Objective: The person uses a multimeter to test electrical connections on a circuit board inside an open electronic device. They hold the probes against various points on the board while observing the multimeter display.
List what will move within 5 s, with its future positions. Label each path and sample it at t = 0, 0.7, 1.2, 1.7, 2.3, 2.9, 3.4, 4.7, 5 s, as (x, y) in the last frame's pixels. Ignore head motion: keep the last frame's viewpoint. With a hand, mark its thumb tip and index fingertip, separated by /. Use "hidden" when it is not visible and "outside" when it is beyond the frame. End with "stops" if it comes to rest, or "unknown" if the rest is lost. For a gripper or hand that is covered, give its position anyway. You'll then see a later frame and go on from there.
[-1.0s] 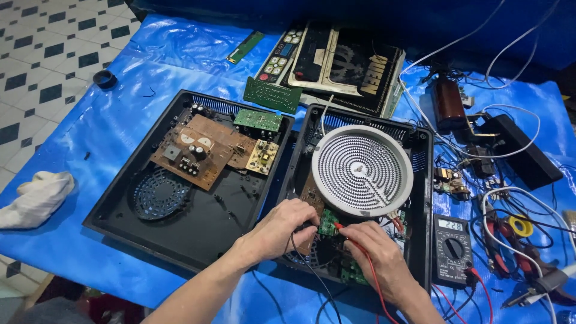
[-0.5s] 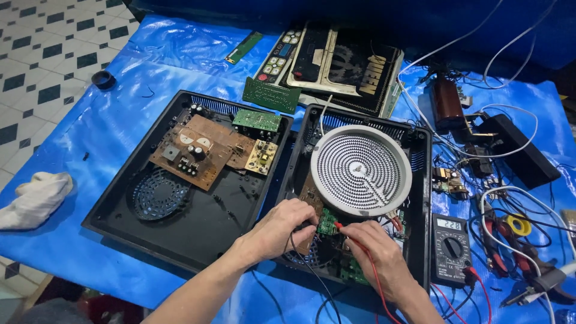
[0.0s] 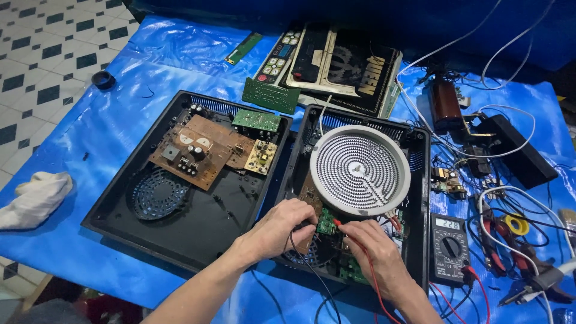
red multimeter probe: (345, 231) (342, 234) (339, 238) (339, 235) (344, 232) (344, 228) (343, 228) (350, 229) (366, 226)
left hand: (314, 228)/(311, 226) (316, 230)/(313, 227) (315, 234)/(313, 232) (313, 232)/(308, 232) (310, 229)/(306, 232) (312, 228)/(310, 230) (312, 222)/(311, 221) (325, 231)/(324, 226) (323, 226)/(328, 218)
right hand: (345, 240)/(339, 226) (342, 243)/(336, 231) (340, 246)/(335, 239) (338, 245)/(333, 234) (345, 241)/(338, 230) (344, 240)/(339, 227) (344, 240)/(339, 226) (347, 243)/(343, 230) (364, 241)/(362, 232)

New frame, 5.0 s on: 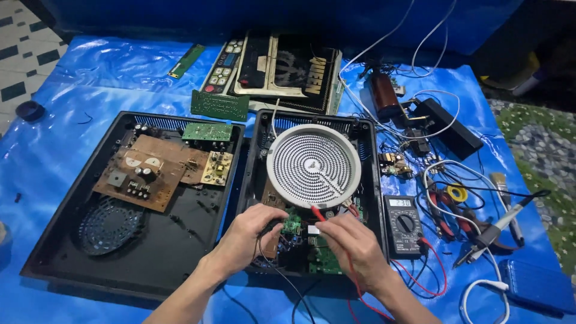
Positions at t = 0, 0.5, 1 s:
red multimeter probe: (321, 218) (382, 204) (409, 203)
black multimeter probe: (269, 227) (272, 231) (317, 235)
left hand: (282, 226)/(287, 217) (268, 229)/(285, 221) (328, 237)/(337, 229)
right hand: (321, 233)/(318, 224) (383, 223)/(378, 209) (414, 219)/(405, 201)

